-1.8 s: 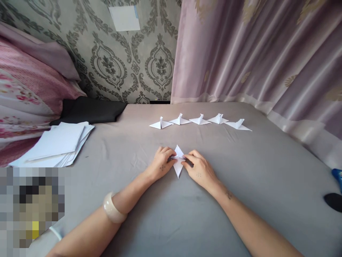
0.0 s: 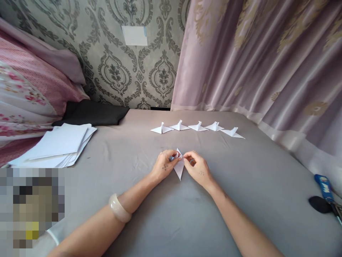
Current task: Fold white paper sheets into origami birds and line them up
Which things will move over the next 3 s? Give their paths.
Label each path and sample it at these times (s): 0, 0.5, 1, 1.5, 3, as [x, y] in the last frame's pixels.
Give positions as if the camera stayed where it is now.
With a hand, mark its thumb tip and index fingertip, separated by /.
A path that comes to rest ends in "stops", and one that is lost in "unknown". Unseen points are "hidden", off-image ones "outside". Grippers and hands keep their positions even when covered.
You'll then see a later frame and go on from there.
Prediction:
left hand: [180, 158]/[180, 158] [180, 158]/[179, 160] [181, 158]/[181, 161] [181, 159]/[182, 161] [182, 161]/[184, 165]

